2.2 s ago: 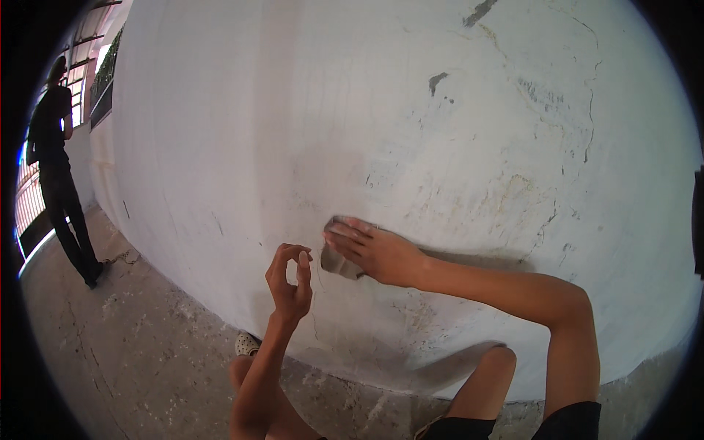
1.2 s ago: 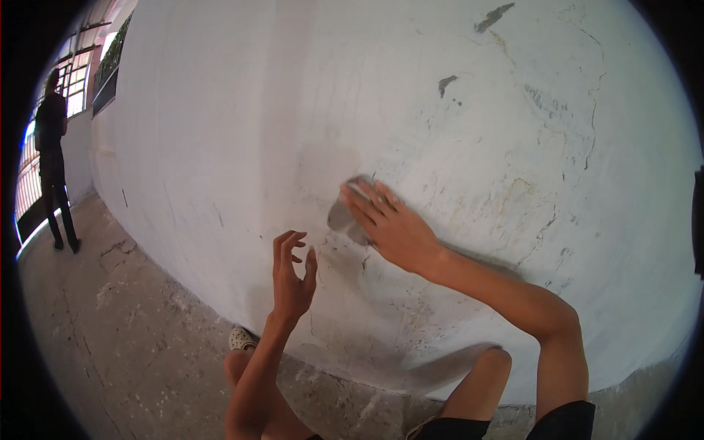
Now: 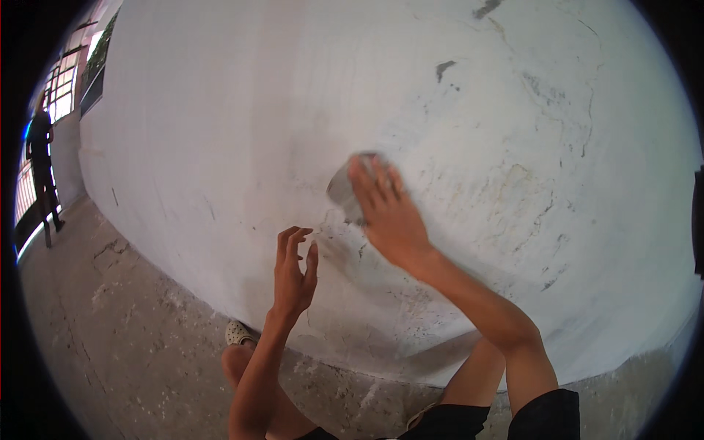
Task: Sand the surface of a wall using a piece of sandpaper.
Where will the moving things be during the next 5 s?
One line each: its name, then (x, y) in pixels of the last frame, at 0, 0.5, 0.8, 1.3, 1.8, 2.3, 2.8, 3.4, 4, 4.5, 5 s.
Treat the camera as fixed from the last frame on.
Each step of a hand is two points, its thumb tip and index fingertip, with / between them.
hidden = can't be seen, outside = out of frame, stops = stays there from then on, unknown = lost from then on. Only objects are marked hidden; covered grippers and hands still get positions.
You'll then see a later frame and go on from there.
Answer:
gray piece of sandpaper: (359, 189) (423, 168) (433, 153) (479, 96) (492, 109) (432, 153) (427, 96) (426, 45) (444, 37) (459, 32) (453, 66)
left hand: (315, 247)/(309, 230) (321, 247)/(322, 234) (321, 250)/(322, 237) (329, 249)/(330, 236) (329, 250)/(331, 236) (328, 251)/(329, 239) (331, 255)/(331, 240) (335, 257)/(332, 242) stops
right hand: (363, 224)/(357, 173) (425, 202)/(424, 148) (439, 181)/(429, 130) (462, 141)/(464, 89) (492, 132)/(504, 83) (452, 154)/(446, 104) (421, 140)/(417, 91) (407, 66)/(428, 23) unknown

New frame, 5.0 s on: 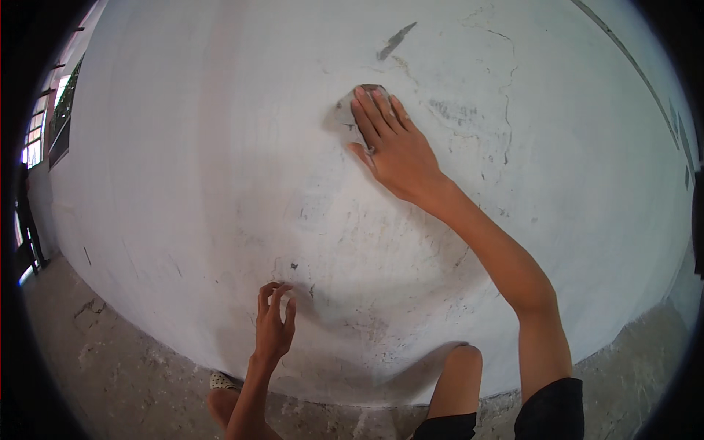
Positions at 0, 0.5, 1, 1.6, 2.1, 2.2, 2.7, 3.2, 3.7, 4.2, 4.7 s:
gray piece of sandpaper: (363, 113) (354, 96) (356, 90) (357, 88) (333, 121) (366, 90) (336, 121) (384, 77) (337, 231) (346, 247) (383, 156)
right hand: (350, 145)/(360, 101) (342, 124)/(352, 80) (340, 117)/(356, 76) (344, 114)/(360, 74) (323, 151)/(330, 108) (350, 112)/(365, 73) (326, 156)/(328, 112) (355, 107)/(371, 67) (347, 256)/(324, 223) (352, 273)/(337, 237) (363, 182)/(378, 142)

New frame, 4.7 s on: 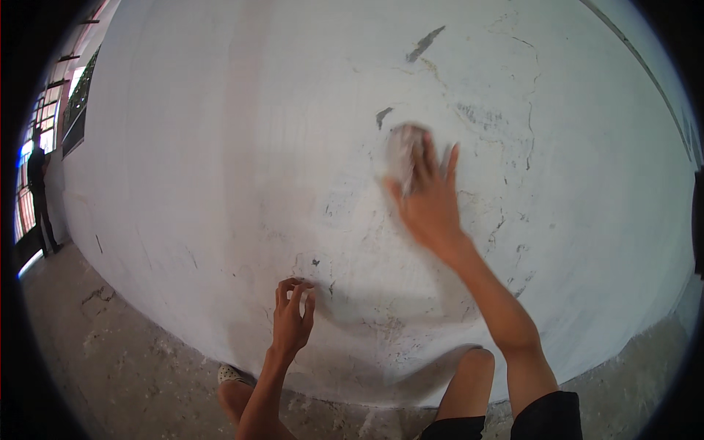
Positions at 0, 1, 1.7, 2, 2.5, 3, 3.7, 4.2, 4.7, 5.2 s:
gray piece of sandpaper: (409, 156) (329, 251) (364, 200) (345, 294) (431, 166) (358, 340) (348, 280) (351, 270) (378, 185) (401, 156)
left hand: (314, 297)/(311, 286) (316, 299)/(313, 290) (314, 309)/(311, 300) (316, 306)/(315, 297) (315, 308)/(313, 296) (320, 310)/(318, 295) (343, 289)/(344, 282) (367, 267)/(359, 258) (387, 200)/(400, 171) (422, 181)/(422, 142)
right hand: (388, 181)/(405, 142) (336, 281)/(323, 246) (352, 233)/(357, 195) (347, 310)/(344, 279) (408, 193)/(426, 162) (367, 357)/(353, 333) (370, 269)/(364, 280) (380, 273)/(371, 277) (362, 313)/(353, 317) (361, 318)/(352, 320)

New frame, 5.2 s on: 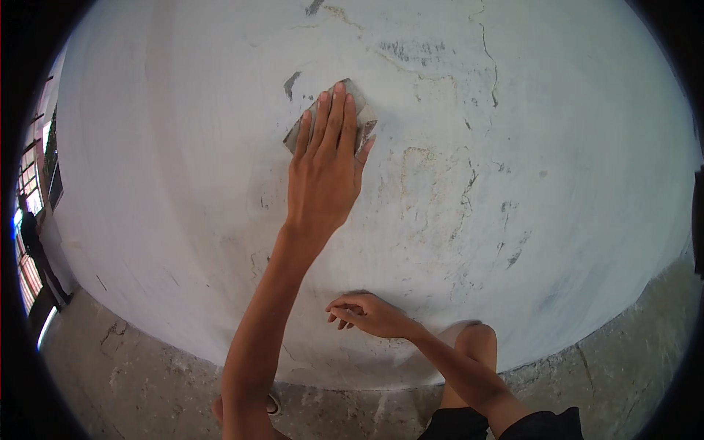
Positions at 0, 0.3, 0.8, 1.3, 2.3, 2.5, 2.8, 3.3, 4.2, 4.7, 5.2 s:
gray piece of sandpaper: (331, 124) (365, 201) (388, 200) (383, 217) (347, 113) (372, 186) (366, 170) (376, 207) (333, 133) (364, 140) (373, 156)
left hand: (364, 147)/(351, 102) (389, 220)/(386, 177) (417, 215)/(404, 171) (407, 230)/(395, 189) (383, 131)/(359, 90) (400, 202)/(380, 161) (396, 189)/(378, 145) (401, 221)/(389, 181) (376, 156)/(358, 112) (394, 172)/(387, 123) (399, 185)/(397, 139)
right hand: (335, 310)/(329, 312) (337, 313)/(331, 307) (338, 319)/(336, 315) (339, 323)/(339, 318) (335, 328)/(330, 322) (340, 331)/(336, 322) (333, 348)/(329, 340) (329, 347)/(328, 342) (329, 349)/(328, 344) stops

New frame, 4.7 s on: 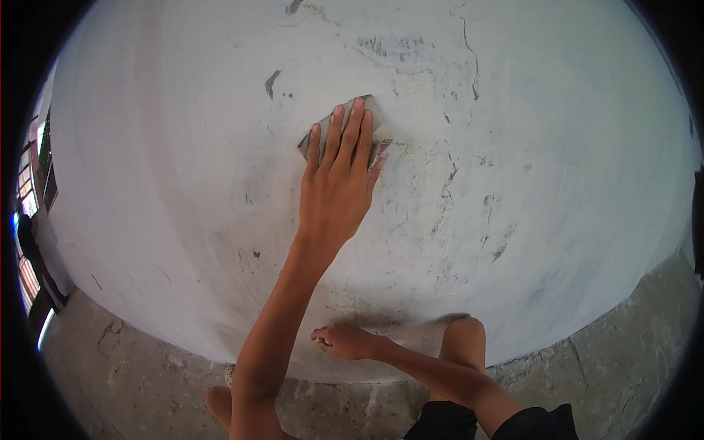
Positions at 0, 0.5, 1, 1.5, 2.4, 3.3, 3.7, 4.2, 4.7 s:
gray piece of sandpaper: (345, 134) (355, 150) (362, 182) (368, 200) (289, 140) (310, 156) (320, 164) (339, 207) (335, 216)
left hand: (377, 165)/(368, 117) (381, 178)/(378, 133) (386, 208)/(383, 162) (396, 223)/(392, 181) (318, 165)/(319, 123) (357, 186)/(331, 137) (362, 192)/(340, 142) (359, 215)/(359, 181) (357, 229)/(355, 193)
right hand: (318, 345)/(315, 339) (319, 347)/(316, 340) (321, 347)/(317, 339) (323, 346)/(319, 338) (324, 353)/(320, 345) (325, 355)/(321, 348) (325, 359)/(321, 352) stops

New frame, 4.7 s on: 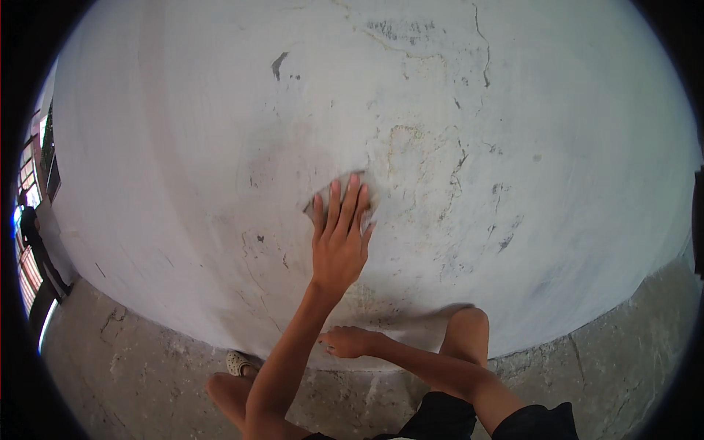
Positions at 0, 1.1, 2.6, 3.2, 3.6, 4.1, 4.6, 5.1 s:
gray piece of sandpaper: (340, 202) (329, 171) (367, 259) (337, 243) (339, 233) (323, 200) (321, 185) (332, 150)
left hand: (361, 216)/(360, 180) (354, 194)/(347, 153) (389, 276)/(380, 245) (363, 261)/(349, 231) (364, 247)/(359, 217) (351, 215)/(338, 179) (349, 202)/(339, 164) (364, 174)/(353, 133)
right hand: (328, 351)/(321, 342) (330, 354)/(324, 345) (329, 357)/(323, 347) (318, 383)/(318, 377) (328, 375)/(324, 368) stops

